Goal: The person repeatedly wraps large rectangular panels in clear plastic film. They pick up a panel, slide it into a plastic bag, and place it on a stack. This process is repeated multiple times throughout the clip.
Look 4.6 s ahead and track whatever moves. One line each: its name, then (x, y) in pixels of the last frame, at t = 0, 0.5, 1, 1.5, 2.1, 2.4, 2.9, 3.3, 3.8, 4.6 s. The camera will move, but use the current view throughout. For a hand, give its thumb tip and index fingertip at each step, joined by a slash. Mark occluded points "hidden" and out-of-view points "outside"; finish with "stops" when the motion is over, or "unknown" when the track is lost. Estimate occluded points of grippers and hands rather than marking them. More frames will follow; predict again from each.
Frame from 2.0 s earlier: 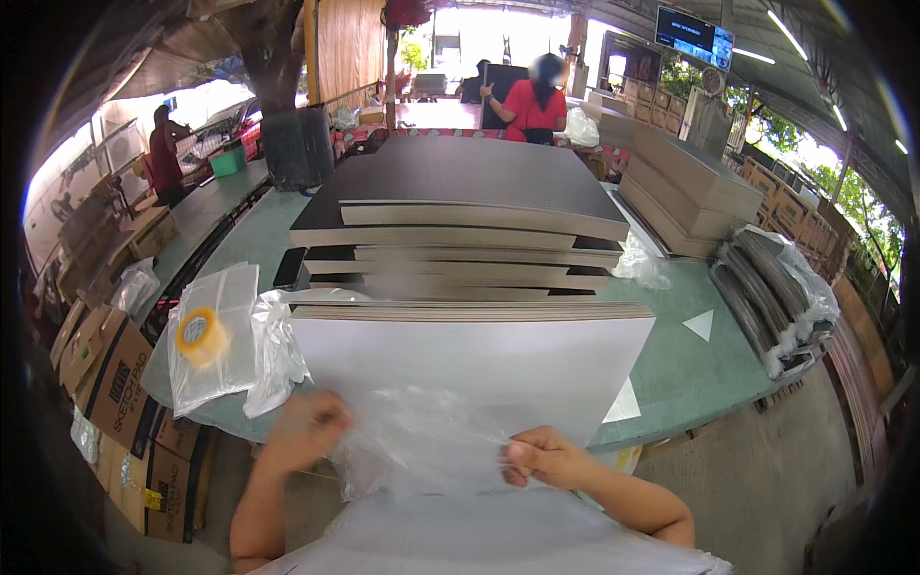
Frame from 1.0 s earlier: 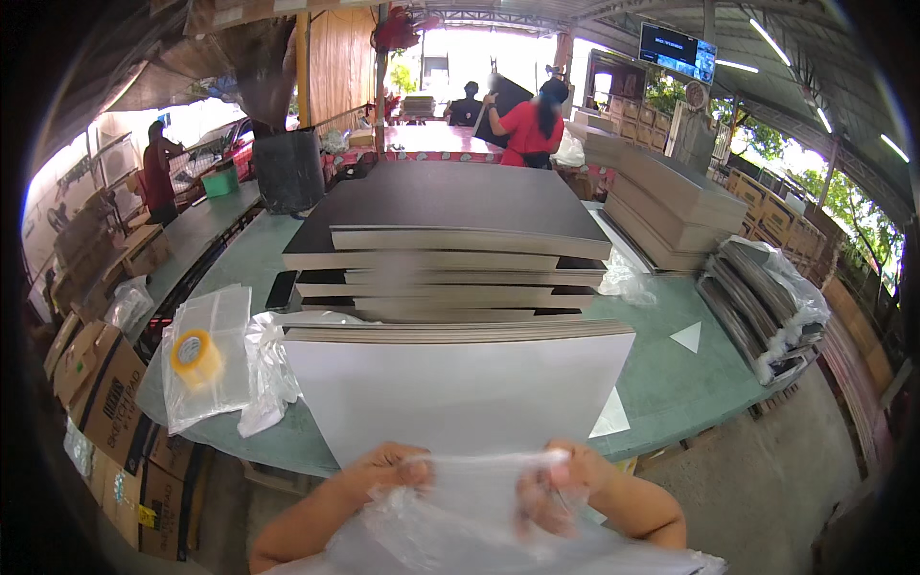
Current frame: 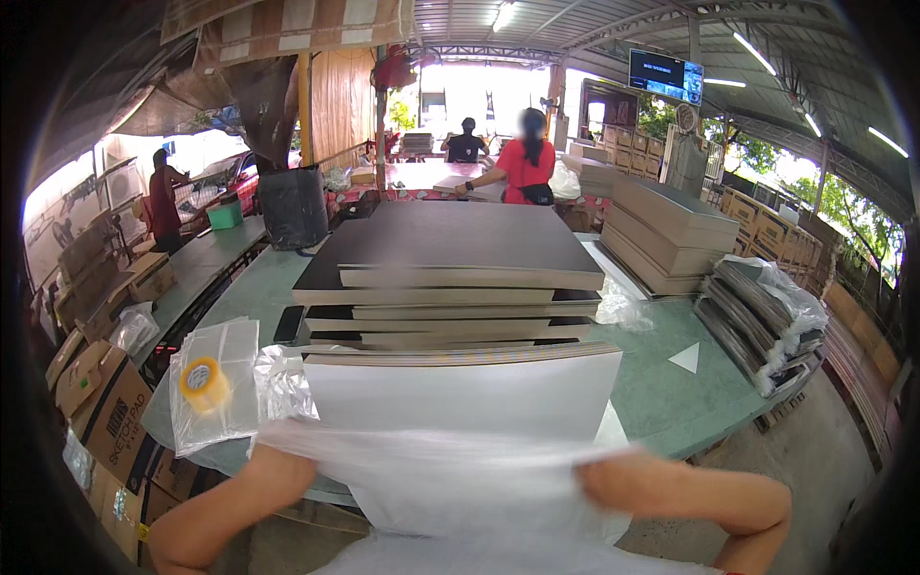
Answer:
clear plastic bag: (453, 474) (549, 478) (466, 409) (474, 485) (444, 567) outside outside stops
black and white rectangular panel: (460, 417) (460, 417) (436, 449) (467, 488) (438, 563) outside outside stops
clear plastic bag: hidden hidden hidden hidden hidden hidden (337, 409) (334, 406) (322, 361) (344, 495)
left hand: (333, 484)/(334, 469) (362, 574)/(357, 567) (293, 407)/(311, 359) (321, 489)/(331, 466) (319, 542)/(334, 537) (403, 554)/(408, 550) (358, 445)/(350, 439) (333, 373)/(329, 379) (278, 324)/(282, 317) (450, 510)/(445, 494)
right hand: (602, 487)/(591, 468) (664, 358)/(663, 355) (659, 394)/(635, 362) (625, 475)/(609, 451) (613, 496)/(598, 499) (513, 545)/(510, 556) (501, 543)/(502, 552) (508, 543)/(508, 550) (511, 540)/(508, 548) (449, 518)/(437, 493)

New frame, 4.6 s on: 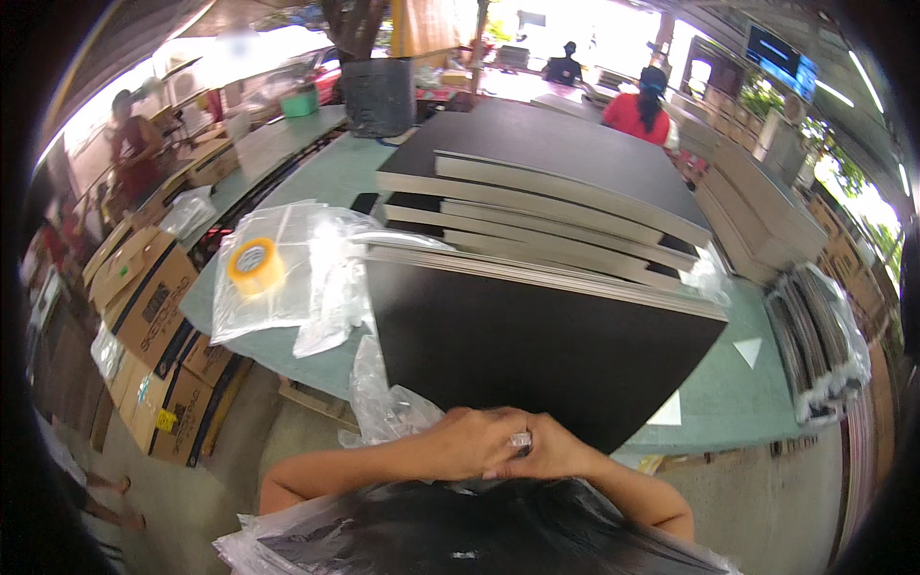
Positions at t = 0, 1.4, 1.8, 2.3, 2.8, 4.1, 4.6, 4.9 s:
clear plastic bag: (395, 410) (512, 386) (552, 431) (582, 477) (590, 430) (489, 390) (547, 410) (574, 392)
black and white rectangular panel: (525, 359) (525, 359) (525, 359) (525, 359) (525, 359) (525, 359) (527, 401) (537, 429)
left hand: (510, 450)/(508, 430) (309, 289)/(307, 295) (544, 481)/(549, 472) (505, 471)/(496, 483) (465, 492)/(474, 474) (307, 326)/(307, 306) (363, 356)/(382, 320) (330, 350)/(344, 335)
right hand: (506, 458)/(499, 426) (640, 408)/(629, 426) (606, 489)/(624, 441) (585, 528)/(573, 522) (632, 448)/(627, 425) (702, 426)/(704, 402) (725, 416)/(724, 376) (748, 403)/(751, 379)

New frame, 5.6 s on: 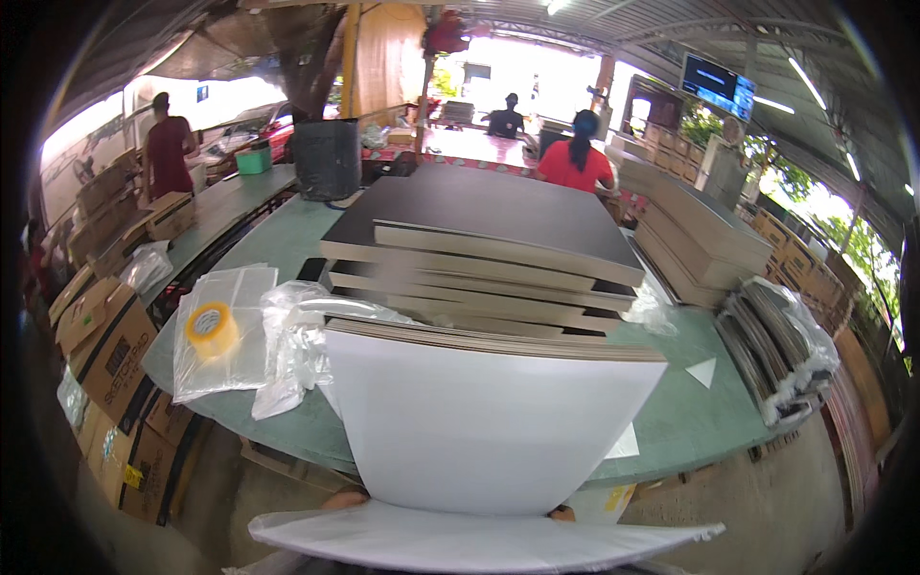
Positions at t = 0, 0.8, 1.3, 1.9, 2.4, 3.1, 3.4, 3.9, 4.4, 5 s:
clear plastic bag: (482, 542) (481, 572) stops
black and white rectangular panel: (482, 545) (481, 574) stops
clear plastic bag: hidden (340, 342) (328, 326) (256, 349) (348, 450) (360, 462) (457, 478) (440, 462) (445, 452) (461, 467)
left hand: (371, 504)/(371, 499) (311, 354)/(310, 350) (289, 261)/(281, 256) (173, 311)/(162, 293) (485, 558)/(492, 553) (426, 479)/(432, 455) (433, 454)/(436, 443) (408, 396)/(401, 406) (449, 515)/(434, 502) (466, 517)/(474, 493)
right hand: (564, 513)/(564, 507) (516, 528)/(510, 522) (499, 514)/(495, 507) (535, 513)/(521, 496) (470, 565)/(443, 533) (528, 498)/(538, 488) (536, 499)/(532, 474) (509, 524)/(500, 491) (501, 505)/(509, 510) (544, 496)/(536, 483)

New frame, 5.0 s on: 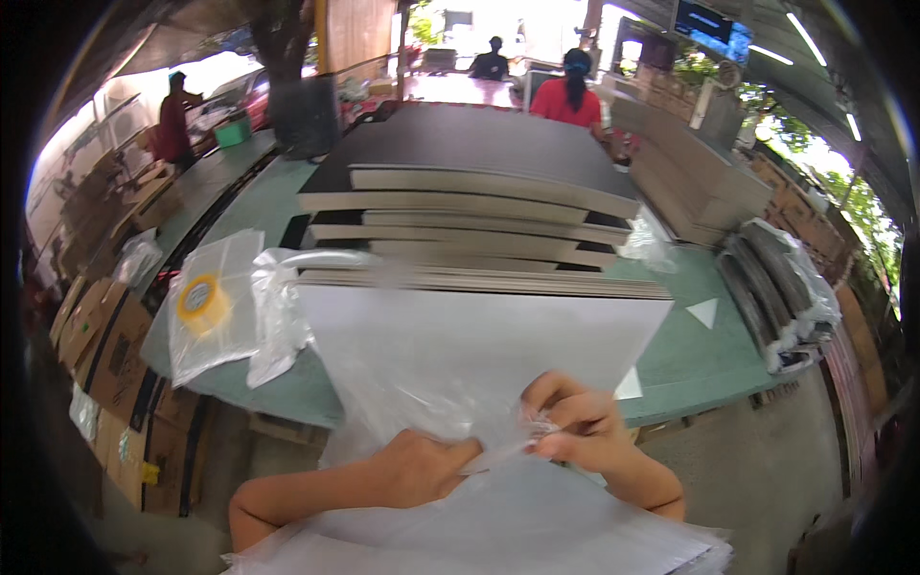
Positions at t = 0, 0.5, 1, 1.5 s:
clear plastic bag: (446, 417) (447, 475) (503, 432) (539, 423)
left hand: (458, 471)/(464, 444) (419, 442)/(424, 446) (370, 482)/(373, 452) (345, 500)/(353, 486)
right hand: (536, 444)/(526, 429) (494, 523)/(496, 514) (564, 457)/(569, 441) (632, 376)/(630, 363)

